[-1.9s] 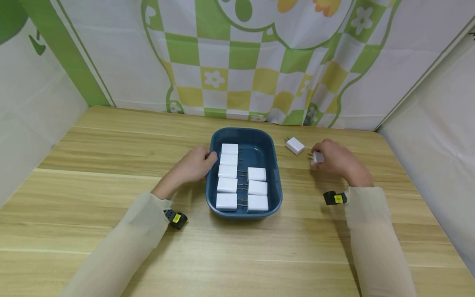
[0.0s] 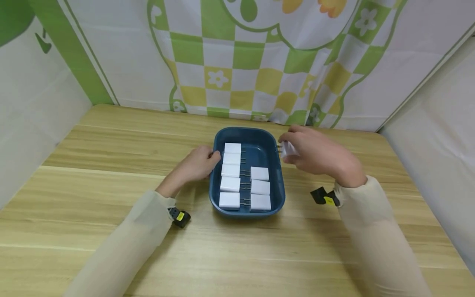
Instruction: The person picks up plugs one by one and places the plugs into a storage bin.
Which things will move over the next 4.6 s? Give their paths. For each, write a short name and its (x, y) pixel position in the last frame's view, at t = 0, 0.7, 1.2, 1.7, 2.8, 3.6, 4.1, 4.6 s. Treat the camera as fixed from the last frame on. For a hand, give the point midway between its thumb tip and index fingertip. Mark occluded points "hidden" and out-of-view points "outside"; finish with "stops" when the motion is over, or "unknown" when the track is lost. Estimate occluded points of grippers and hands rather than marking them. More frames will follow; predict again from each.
white plug adapter: (289, 149) (261, 146) (253, 151) (253, 154) (252, 157) (254, 159) stops
right hand: (275, 152) (248, 151) (242, 155) stops

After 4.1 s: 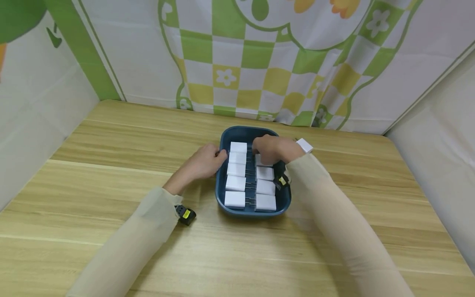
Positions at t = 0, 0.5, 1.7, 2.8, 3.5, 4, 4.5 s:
right hand: (252, 156) (251, 156) (249, 151) (274, 140) (287, 137) (291, 140) (292, 150)

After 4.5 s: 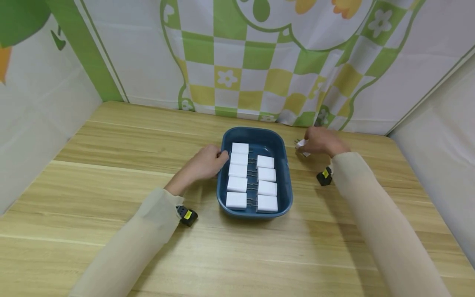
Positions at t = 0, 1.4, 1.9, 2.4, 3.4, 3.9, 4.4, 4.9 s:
white plug adapter: (304, 148) (303, 147) (298, 136) (292, 129) (263, 136) (260, 140) (258, 143) (255, 145)
right hand: (294, 150) (293, 150) (289, 141) (280, 132) (252, 139) (250, 141) (248, 144) (246, 146)

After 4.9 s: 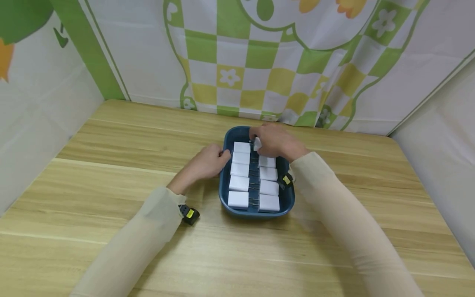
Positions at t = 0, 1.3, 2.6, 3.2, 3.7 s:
right hand: (248, 145) (247, 143) (249, 143) (263, 142) unknown

